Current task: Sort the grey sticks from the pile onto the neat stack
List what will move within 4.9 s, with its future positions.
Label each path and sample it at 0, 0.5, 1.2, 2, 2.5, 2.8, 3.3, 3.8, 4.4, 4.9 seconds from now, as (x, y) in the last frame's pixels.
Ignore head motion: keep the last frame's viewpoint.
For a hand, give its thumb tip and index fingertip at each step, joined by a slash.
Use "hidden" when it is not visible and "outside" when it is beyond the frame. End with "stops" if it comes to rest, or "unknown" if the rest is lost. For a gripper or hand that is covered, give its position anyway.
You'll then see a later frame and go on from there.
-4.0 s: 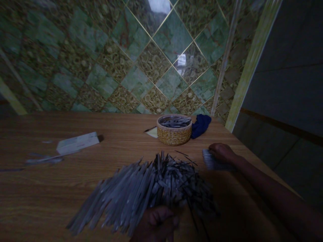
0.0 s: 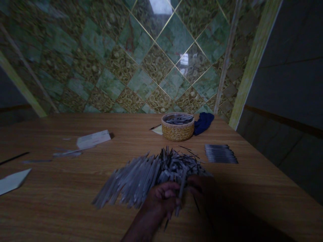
translucent grey stick (pen barrel): (181, 192) (180, 201) (173, 195) (164, 201) (165, 202) (166, 203) (176, 209) (183, 218) (186, 211) (189, 217)
left hand: (181, 200)/(180, 191) (181, 200)/(181, 191) (177, 190)/(176, 194) (168, 178)/(167, 189) (171, 180)/(168, 192) (171, 181)/(169, 192) (183, 198)/(178, 207) (188, 217)/(183, 220) (188, 218)/(180, 219) (189, 225)/(181, 230)
right hand: (190, 190)/(187, 188) (186, 194)/(183, 195) unknown

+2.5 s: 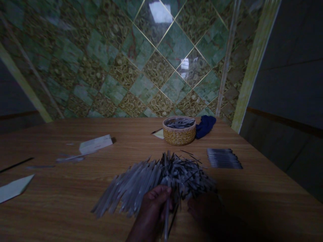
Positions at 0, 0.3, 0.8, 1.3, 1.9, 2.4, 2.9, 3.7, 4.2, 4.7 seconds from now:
translucent grey stick (pen barrel): (167, 211) (167, 212) (179, 219) (186, 229) (189, 222) (192, 227) (191, 230) (188, 233) stops
left hand: (172, 187)/(170, 200) (173, 188)/(170, 200) (185, 207)/(180, 216) (191, 228)/(186, 231) (191, 229)/(183, 230) (192, 237)/outside (194, 238)/(184, 241) (194, 238)/(185, 241) (191, 239)/(183, 241) (190, 241)/outside
right hand: (192, 209)/(194, 209) (193, 203)/(195, 205) (194, 204)/(191, 195) (192, 208)/(192, 201) (195, 210)/(194, 210) (194, 209)/(196, 208) (194, 210)/(191, 200) unknown

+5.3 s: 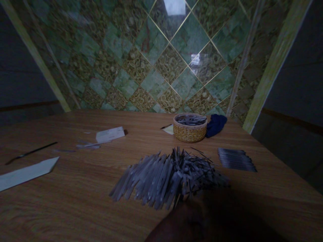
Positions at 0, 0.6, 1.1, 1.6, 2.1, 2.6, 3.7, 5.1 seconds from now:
translucent grey stick (pen barrel): hidden hidden hidden hidden (190, 221) (190, 212) (191, 215) (186, 202)
thin dark stick (pen refill): hidden hidden hidden hidden (196, 182) (204, 174) (204, 175) hidden
left hand: (206, 236)/outside (206, 224)/(208, 215) (209, 228)/(210, 220) (202, 231)/(196, 238) (200, 220)/(193, 224) (200, 203)/(193, 208) (200, 203)/(196, 208) (190, 187)/(188, 193)
right hand: (205, 207)/(204, 203) (190, 178)/(190, 180) (192, 190)/(190, 189) (192, 188)/(191, 188) (194, 178)/(192, 177) (206, 162)/(206, 170) (206, 162)/(206, 170) (200, 175)/(200, 180)

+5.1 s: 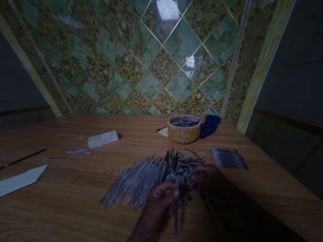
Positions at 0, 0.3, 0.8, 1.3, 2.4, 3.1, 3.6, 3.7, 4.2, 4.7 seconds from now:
translucent grey stick (pen barrel): (177, 205) (173, 206) (173, 199) (167, 195) (168, 201) (166, 206) (166, 204) (165, 204) (166, 203) (167, 197)
left hand: (180, 190)/(180, 196) (176, 185)/(174, 187) (175, 183)/(174, 185) (172, 181)/(171, 179) (172, 182)/(170, 170) (170, 181)/(169, 173) (171, 180)/(167, 172) (171, 180)/(167, 171) (172, 180)/(168, 171) (174, 180)/(169, 171)
right hand: (192, 177)/(192, 182) (204, 185)/(203, 187) (205, 190)/(204, 191) (208, 189)/(206, 188) (206, 192)/(204, 191) (204, 192)/(203, 192) (208, 187)/(206, 187) (208, 186)/(206, 186) (207, 187)/(204, 185) (200, 195)/(199, 192)

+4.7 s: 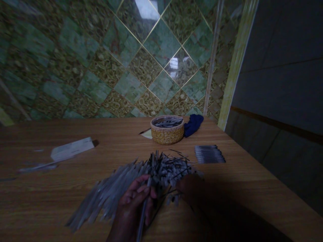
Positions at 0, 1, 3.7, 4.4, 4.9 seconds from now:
translucent grey stick (pen barrel): (144, 207) (142, 216) (131, 195) (133, 195) (138, 197)
left hand: (152, 187)/(148, 178) (150, 188)/(148, 179) (139, 179)/(130, 175) (135, 182)/(137, 179) (140, 185)/(144, 184)
right hand: (183, 197)/(182, 194) (179, 201)/(175, 197) (168, 197)/(166, 201) (156, 184)/(155, 187) (160, 181)/(158, 182)

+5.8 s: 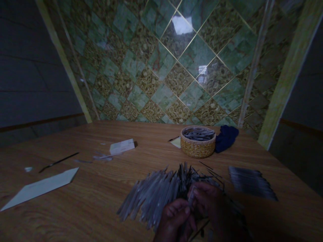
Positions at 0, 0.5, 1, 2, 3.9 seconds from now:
translucent grey stick (pen barrel): (186, 214) (188, 213) (180, 220) (167, 213) hidden
left hand: (189, 207)/(193, 213) (189, 205)/(193, 212) (185, 200)/(188, 202) (162, 191)/(153, 176) (174, 235)/outside
right hand: (193, 190)/(189, 195) (196, 187)/(193, 192) (197, 187)/(195, 190) (176, 226)/(174, 230) unknown

